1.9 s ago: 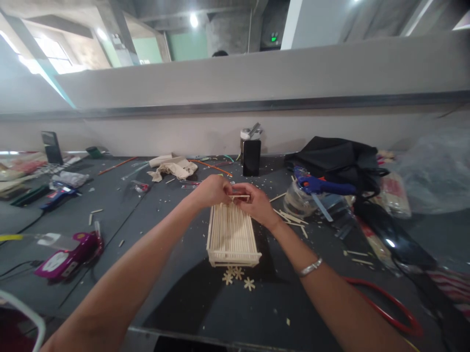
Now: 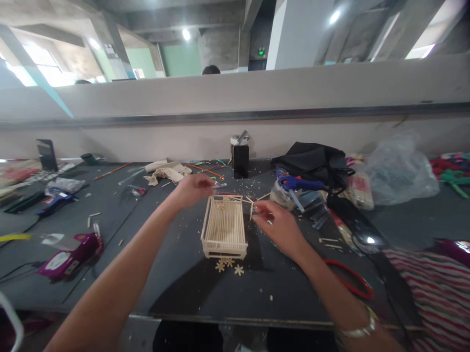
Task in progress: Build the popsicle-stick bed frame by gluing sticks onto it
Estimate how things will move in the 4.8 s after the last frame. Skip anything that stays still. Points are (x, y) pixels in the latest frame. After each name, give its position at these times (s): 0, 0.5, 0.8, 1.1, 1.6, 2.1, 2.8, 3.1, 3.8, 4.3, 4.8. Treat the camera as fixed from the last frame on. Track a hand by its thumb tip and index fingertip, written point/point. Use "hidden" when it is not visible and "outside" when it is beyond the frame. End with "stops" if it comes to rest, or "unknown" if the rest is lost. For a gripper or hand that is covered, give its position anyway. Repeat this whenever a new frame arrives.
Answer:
small wooden snowflake: (222, 206) (222, 206) (222, 206) (222, 206) (222, 206) (221, 205) (241, 215) (237, 221) stops
left hand: (214, 191)/(213, 189) (197, 264)/(200, 269) (177, 245)/(182, 252) (178, 244)/(181, 255) (184, 243)/(185, 250) (188, 244)/(187, 248) (190, 245)/(188, 249) (191, 245)/(189, 249) (199, 203)/(197, 201) (218, 193)/(222, 193) (218, 193)/(223, 194)
right hand: (256, 215)/(254, 209) (301, 281)/(302, 297) (275, 230)/(273, 228) (256, 214)/(253, 214) (230, 204)/(227, 206) (224, 205)/(221, 207) (244, 214)/(243, 216) (240, 217)/(239, 218) (227, 200)/(226, 197) (231, 198)/(228, 198) (236, 199)/(235, 199)

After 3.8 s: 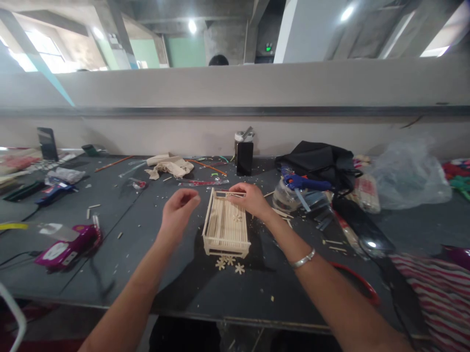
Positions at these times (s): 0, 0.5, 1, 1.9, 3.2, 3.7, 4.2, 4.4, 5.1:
left hand: (201, 199)/(199, 196) (221, 189)/(225, 189) (221, 189)/(225, 191) stops
right hand: (230, 197)/(229, 193) (234, 195)/(231, 195) (239, 197)/(237, 196) stops

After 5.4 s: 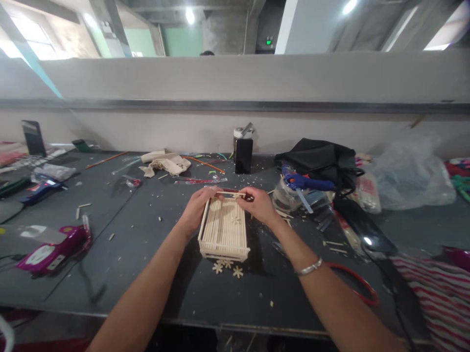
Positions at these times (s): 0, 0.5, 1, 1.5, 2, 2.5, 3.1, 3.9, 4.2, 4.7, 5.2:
left hand: (216, 188)/(224, 194) (216, 188)/(223, 196) (216, 188)/(223, 195) (216, 188)/(222, 196) (216, 188)/(223, 195) (205, 177)/(223, 190) (212, 173)/(230, 191) (214, 176)/(232, 194) stops

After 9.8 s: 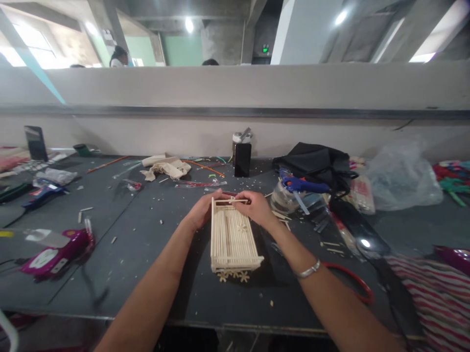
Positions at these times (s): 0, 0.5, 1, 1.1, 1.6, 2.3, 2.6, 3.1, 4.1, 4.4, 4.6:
small wooden snowflake: (232, 202) (232, 202) (227, 191) (230, 193) (233, 196) (239, 196) (239, 195) (238, 195) (239, 200) (240, 198) (244, 189)
left hand: (223, 190)/(234, 200) (228, 200)/(227, 199) (225, 191)/(224, 193) (226, 193)/(226, 194) (230, 196)/(229, 196) (227, 194)/(231, 198) (227, 193)/(233, 199) (222, 191)/(229, 197) (217, 183)/(232, 195) (226, 191)/(234, 197) (232, 195)/(236, 198)
right hand: (234, 203)/(234, 203) (234, 203)/(232, 203) (239, 197)/(234, 193) (238, 194)/(235, 193) (238, 192)/(235, 195) (242, 192)/(240, 192) (243, 192)/(240, 194) (242, 191)/(240, 192) (242, 196)/(240, 198) (244, 192)/(242, 195) (246, 186)/(243, 187)

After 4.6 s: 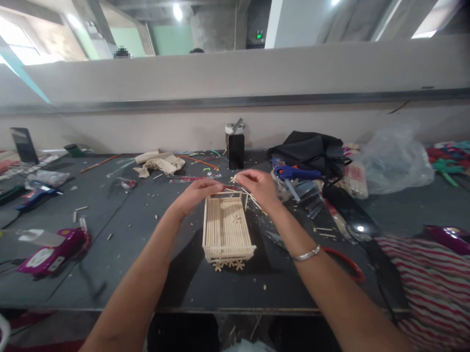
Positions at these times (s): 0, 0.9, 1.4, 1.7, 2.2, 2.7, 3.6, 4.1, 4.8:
popsicle-stick bed frame: (226, 228) (227, 226) (214, 215) (220, 208) (217, 206) (224, 208) (224, 218) stops
small wooden snowflake: (238, 219) (238, 219) (238, 219) (238, 219) (238, 219) (225, 215) (204, 208) (199, 223) (207, 226)
small wooden snowflake: (234, 180) (255, 238) (257, 245) (260, 253) stops
left hand: (222, 187)/(227, 189) (216, 219)/(209, 197) (202, 201)/(208, 183) (208, 194)/(220, 178) (226, 183)/(231, 182) (215, 202)/(217, 196) (208, 208)/(207, 205) (199, 223)/(196, 215) (201, 226)/(207, 222)
right hand: (236, 176)/(233, 178) (260, 234)/(257, 239) (262, 240)/(259, 240) (250, 213)/(247, 204) (241, 227)/(242, 228) (265, 218)/(262, 208) (250, 235)/(249, 228) (378, 272)/(370, 265) (349, 282)/(337, 269)

